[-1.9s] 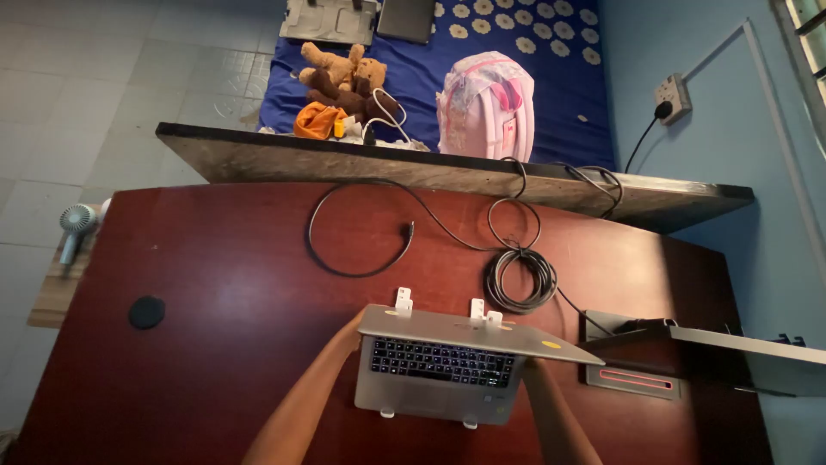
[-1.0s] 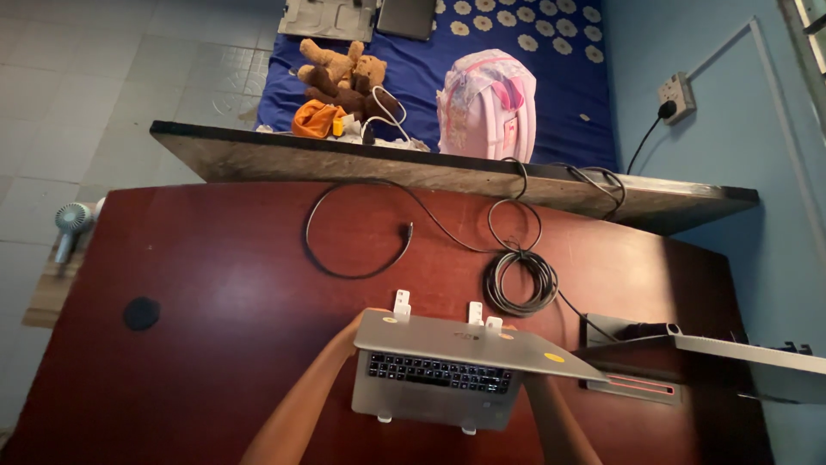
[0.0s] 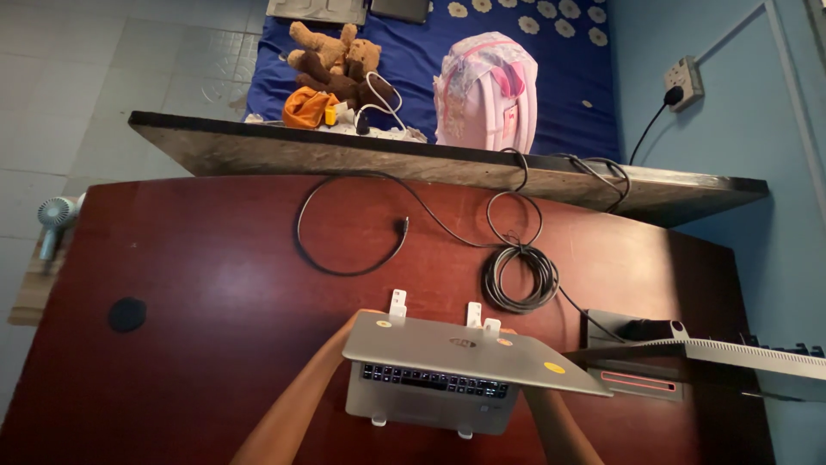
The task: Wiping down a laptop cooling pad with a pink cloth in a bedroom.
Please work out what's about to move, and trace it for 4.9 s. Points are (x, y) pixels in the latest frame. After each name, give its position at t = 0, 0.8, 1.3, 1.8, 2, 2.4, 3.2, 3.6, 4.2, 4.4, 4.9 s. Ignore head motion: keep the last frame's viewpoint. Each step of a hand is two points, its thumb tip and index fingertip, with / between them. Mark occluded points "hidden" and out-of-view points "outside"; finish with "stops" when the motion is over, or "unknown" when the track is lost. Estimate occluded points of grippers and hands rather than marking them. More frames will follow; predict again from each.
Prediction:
silver HP laptop: (447, 368) (444, 372) (446, 389) (463, 406) (469, 415) (478, 434) (473, 422) (468, 408) (459, 410) (450, 406) (430, 370)
white folding laptop stand: (475, 318) (474, 321) (474, 333) (478, 341) (481, 343) (485, 352) (481, 345) (481, 341) (478, 343) (455, 400) (455, 400)
left hand: (389, 325)/(397, 326) (385, 332)/(392, 333) (382, 345)/(389, 345) (391, 356)/(402, 354) (398, 361)/(406, 357) (395, 369)/(402, 361) (395, 361)/(401, 357) (397, 356)/(407, 352) (391, 357)/(403, 352) (373, 346)/(386, 363) (335, 343)/(355, 340)
right hand: (502, 344)/(488, 343) (496, 348)/(483, 343) (498, 362)/(484, 353) (498, 362)/(484, 359) (496, 359)/(484, 362) (495, 364)/(491, 375) (487, 357)/(481, 365) (482, 352)/(476, 358) (493, 362)/(486, 366) (516, 371)/(504, 368) (522, 390)/(517, 389)

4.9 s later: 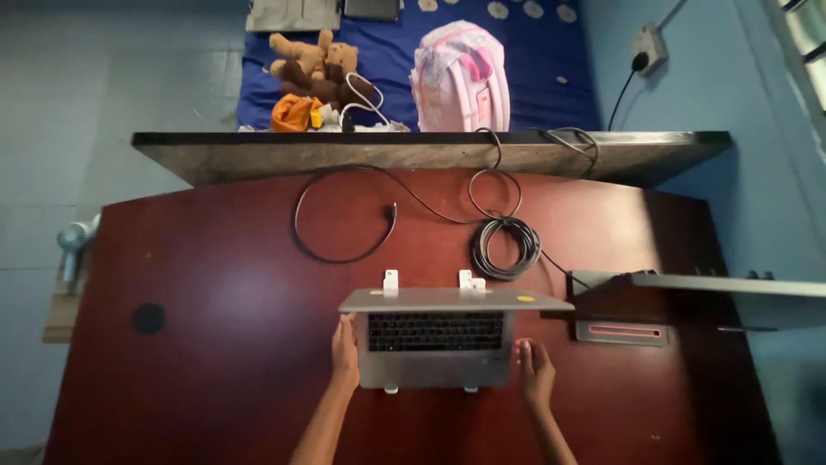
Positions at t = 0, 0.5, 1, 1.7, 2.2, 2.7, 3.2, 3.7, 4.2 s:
silver HP laptop: (436, 333) (431, 278) (433, 272) (429, 268) (437, 255) stops
pink cloth: hidden (387, 443) (387, 443) (387, 443) (387, 443) (400, 430) (457, 380) (438, 346) (364, 382)
left hand: (344, 316)/(363, 313) (354, 241)/(361, 231) (352, 231)/(362, 225) (348, 227)/(360, 231) (333, 275)/(338, 282) (322, 353)/(324, 348) (284, 366)/(293, 359) (276, 395)/(290, 389) (240, 388)/(256, 385)
right hand: (526, 343)/(521, 343) (517, 252)/(514, 238) (521, 228)/(511, 235) (516, 228)/(505, 244) (388, 405)/(405, 395) (382, 464)/(369, 435) (461, 373)/(472, 360) (411, 358)/(429, 330) (373, 406)/(347, 389)

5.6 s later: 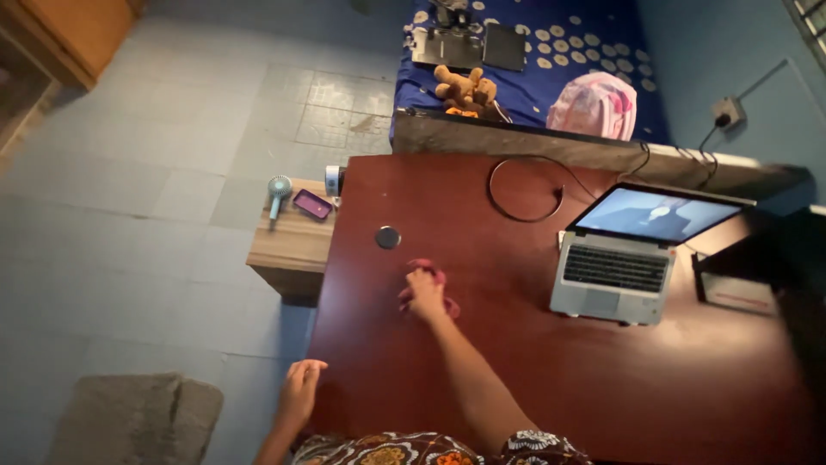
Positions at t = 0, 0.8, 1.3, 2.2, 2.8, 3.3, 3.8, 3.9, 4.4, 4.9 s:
pink cloth: (427, 287) (377, 313) (372, 285) (182, 136) (181, 85) (206, 31) outside outside (360, 18) (418, 77)
left hand: (313, 365)/(320, 365) (239, 315)/(251, 322) (204, 311)/(216, 317) (190, 168)/(201, 170) (160, 71)/(163, 82) outside outside outside outside outside/(377, 2)
right hand: (408, 304)/(410, 283) (350, 325)/(363, 296) (354, 287)/(362, 266) (213, 119)/(196, 116) (213, 92)/(216, 89) (242, 54)/(241, 59) outside outside (375, 27)/(373, 18) (430, 82)/(427, 76)

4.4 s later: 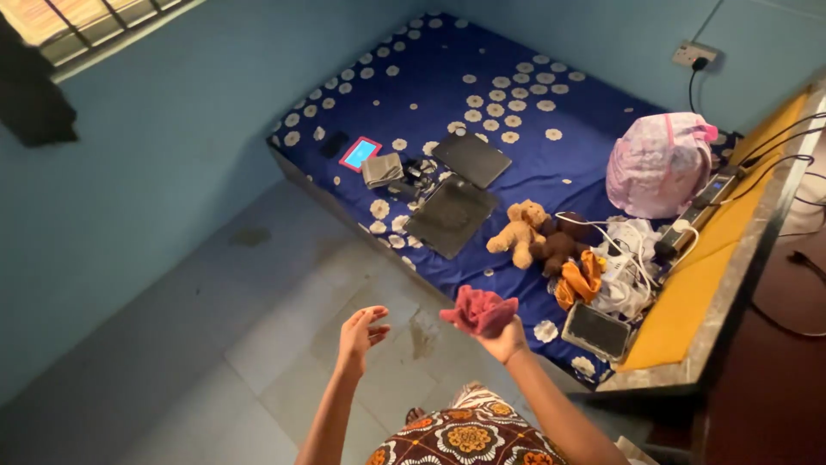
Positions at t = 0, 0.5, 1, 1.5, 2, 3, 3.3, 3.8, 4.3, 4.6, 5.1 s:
pink cloth: (479, 311) (486, 270) (488, 272) (475, 278) (472, 272) (487, 242) (469, 237) (489, 157) (425, 162) (499, 97) (444, 146)
black laptop cooling pad: (452, 216) (452, 216) (452, 216) (449, 221) (450, 220) (463, 161) (450, 123) (440, 142) (453, 126) (457, 133) (462, 126)
left hand: (370, 313)/(382, 310) (393, 256)/(402, 257) (416, 238)/(413, 244) (416, 246)/(405, 244) (413, 247)/(408, 251) (433, 180)/(417, 178) (430, 162)/(419, 165) (396, 163)/(396, 164) (388, 158)/(390, 161) (401, 157)/(397, 159) (396, 155)/(397, 157)
right hand: (497, 301)/(480, 294) (495, 259)/(484, 257) (491, 261)/(488, 259) (474, 271)/(475, 270) (471, 265)/(472, 261) (486, 241)/(486, 234) (470, 231)/(473, 232) (486, 176)/(480, 165) (421, 192)/(415, 179) (479, 115)/(480, 109) (439, 170)/(439, 155)

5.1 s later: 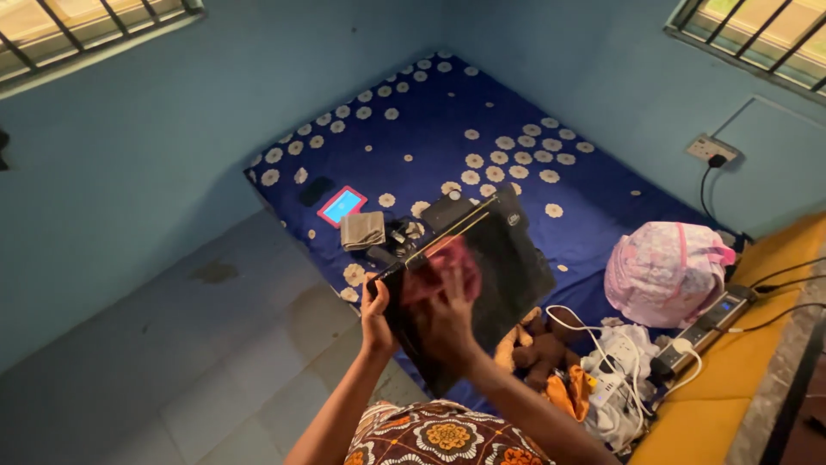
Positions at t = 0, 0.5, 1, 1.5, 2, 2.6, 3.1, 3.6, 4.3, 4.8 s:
pink cloth: (441, 274) (516, 225) (517, 263) (517, 220) (525, 273) (521, 270) (514, 308) (461, 341) (512, 271) (434, 306)
black laptop cooling pad: (467, 284) (455, 295) (451, 299) (447, 303) (437, 290) (435, 286) (436, 295) (434, 261) (443, 255) (439, 232)
left hand: (381, 282)/(382, 284) (366, 277)/(366, 278) (368, 282)/(365, 283) (363, 285)/(361, 285) (350, 285)/(347, 290) (343, 289)/(342, 292) (348, 287)/(346, 290) (345, 273)/(343, 282) (356, 270)/(352, 282) (360, 252)/(361, 260)
right hand: (432, 304)/(433, 284) (500, 249)/(503, 232) (491, 285)/(492, 274) (508, 247)/(505, 231) (507, 283)/(514, 266) (510, 278)/(517, 264) (527, 284)/(522, 281) (476, 320)/(475, 312) (501, 269)/(520, 261) (417, 327)/(419, 304)

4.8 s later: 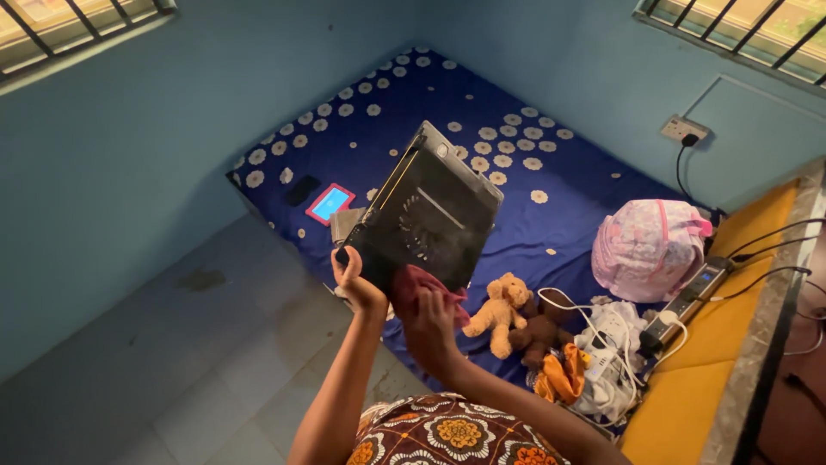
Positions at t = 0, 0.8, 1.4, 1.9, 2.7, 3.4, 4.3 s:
pink cloth: (426, 296) (374, 323) (343, 315) (360, 345) (432, 362) (525, 381) (538, 359)
black laptop cooling pad: (426, 222) (398, 262) (400, 304) (367, 305) (414, 311) (456, 339) (413, 321)
left hand: (349, 246)/(350, 255) (320, 271)/(322, 272) (305, 305)/(329, 299) (327, 331)/(325, 324) (396, 381)/(370, 379) (394, 334)/(405, 347) (382, 356)/(376, 321)
right hand: (410, 317)/(410, 295) (360, 348)/(359, 335) (335, 348)/(333, 328) (369, 354)/(365, 340) (438, 331)/(433, 327) (532, 381)/(511, 366) (563, 367)/(551, 341)

